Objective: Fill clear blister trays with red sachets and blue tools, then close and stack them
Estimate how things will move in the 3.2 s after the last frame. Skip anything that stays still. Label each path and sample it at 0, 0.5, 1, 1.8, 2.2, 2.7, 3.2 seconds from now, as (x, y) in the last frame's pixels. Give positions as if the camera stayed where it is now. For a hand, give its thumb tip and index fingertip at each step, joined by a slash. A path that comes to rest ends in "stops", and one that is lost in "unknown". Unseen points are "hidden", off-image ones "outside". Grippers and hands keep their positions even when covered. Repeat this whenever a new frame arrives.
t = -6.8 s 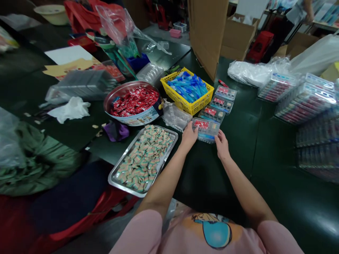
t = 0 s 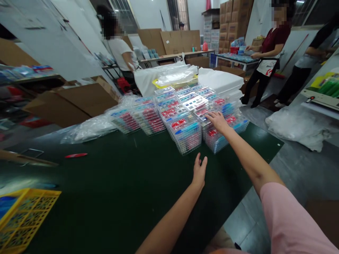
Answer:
left hand: (205, 157)/(200, 153) (204, 159)/(199, 155) (192, 173)/(187, 165) unknown
right hand: (213, 120)/(204, 115) (212, 121)/(204, 117) (205, 131)/(197, 124) outside outside outside outside

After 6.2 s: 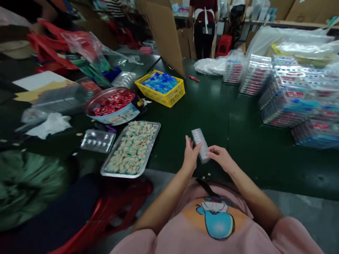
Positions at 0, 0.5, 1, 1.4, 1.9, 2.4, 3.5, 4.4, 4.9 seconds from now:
thin stack of clear blister trays: (201, 145) (200, 143) (199, 143) (193, 147) (192, 148) (187, 139) (189, 120) (186, 122) (186, 127)
clear blister tray: hidden hidden (206, 137) (212, 118) (204, 118) (201, 111) (198, 94) stops
left hand: (201, 142)/(189, 134) (201, 143)/(196, 139) (198, 143)/(194, 140) (188, 148)/(185, 145) (185, 147)/(183, 148) (181, 137)/(179, 138) (187, 116)/(185, 120) (182, 121)/(181, 127) (183, 123)/(183, 128)
right hand: (207, 153)/(206, 152) (205, 151)/(206, 152) (211, 145)/(212, 149) (216, 129)/(216, 130) (210, 129)/(210, 129) (206, 119)/(207, 119) (190, 118)/(194, 121) (196, 113)/(197, 115) (187, 123)/(188, 124)

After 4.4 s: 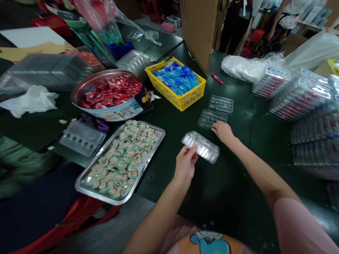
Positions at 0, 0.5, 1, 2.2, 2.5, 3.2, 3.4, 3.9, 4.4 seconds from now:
thin stack of clear blister trays: (201, 147) (200, 153) (203, 156) (186, 181) (189, 181) (186, 190) (166, 200) (171, 208) (173, 212)
clear blister tray: hidden hidden hidden hidden hidden (195, 171) (204, 157) (196, 152) (196, 148)
left hand: (197, 145)/(193, 150) (199, 151)/(195, 154) (200, 152)/(197, 154) (181, 178)/(179, 179) (185, 178)/(183, 178) (180, 186)/(177, 186) (160, 200)/(156, 199) (163, 204)/(162, 202) (168, 209)/(168, 207)
right hand: (213, 128)/(213, 129) (202, 148)/(202, 147) (202, 152)/(204, 155) (196, 152)/(196, 150) (186, 180)/(190, 176) (194, 175)/(195, 174) (200, 166)/(200, 166) (185, 174)/(186, 168) (169, 210)/(176, 204)

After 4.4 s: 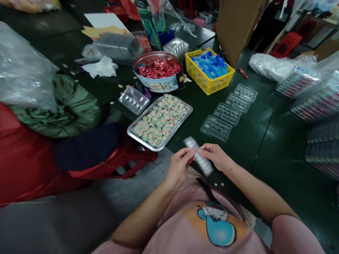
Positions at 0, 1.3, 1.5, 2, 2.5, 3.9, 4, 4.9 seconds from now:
thin stack of clear blister trays: (198, 156) (196, 173) (226, 160) (266, 136) (264, 118) (265, 115) (264, 115) (267, 116)
clear blister tray: hidden hidden hidden (277, 133) (271, 102) (277, 93) stops
clear blister tray: hidden hidden hidden hidden hidden (273, 110) (280, 105) (270, 104)
left hand: (196, 151)/(194, 153) (194, 173)/(191, 173) (226, 160)/(222, 161) (271, 130)/(263, 132) (265, 113)/(257, 116) (264, 112)/(260, 113) (262, 113)/(258, 115) (268, 112)/(262, 113)
right hand: (197, 152)/(199, 154) (195, 175)/(195, 173) (226, 162)/(223, 163) (285, 130)/(275, 134) (267, 106)/(265, 107) (278, 107)/(273, 111) (282, 104)/(278, 108) (267, 115)/(263, 117)

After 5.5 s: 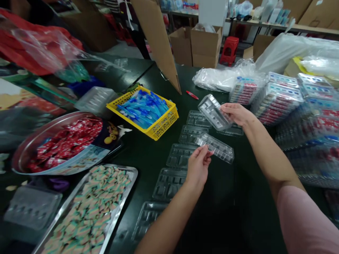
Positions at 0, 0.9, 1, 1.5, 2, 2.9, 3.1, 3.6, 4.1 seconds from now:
thin stack of clear blister trays: (215, 113) (251, 146) (251, 146) (241, 150) (237, 163) hidden hidden hidden hidden
clear blister tray: (215, 147) (203, 102) (203, 102) (204, 106) stops
clear blister tray: hidden hidden hidden hidden hidden (239, 224) (239, 220) (273, 159) (261, 133)
left hand: (210, 146)/(207, 148) (200, 104)/(199, 101) (199, 105)/(198, 102) (219, 121)/(218, 120) (241, 165)/(238, 166) (227, 209)/(223, 207) (229, 207)/(224, 203) (248, 203)/(245, 197) (212, 213)/(212, 206)
right hand: (221, 110)/(222, 112) (260, 147)/(257, 147) (260, 148)/(257, 148) (249, 152)/(245, 152) (241, 165)/(236, 164) (227, 154)/(225, 153) (231, 158)/(227, 154) (265, 170)/(262, 168) (263, 142)/(260, 140)

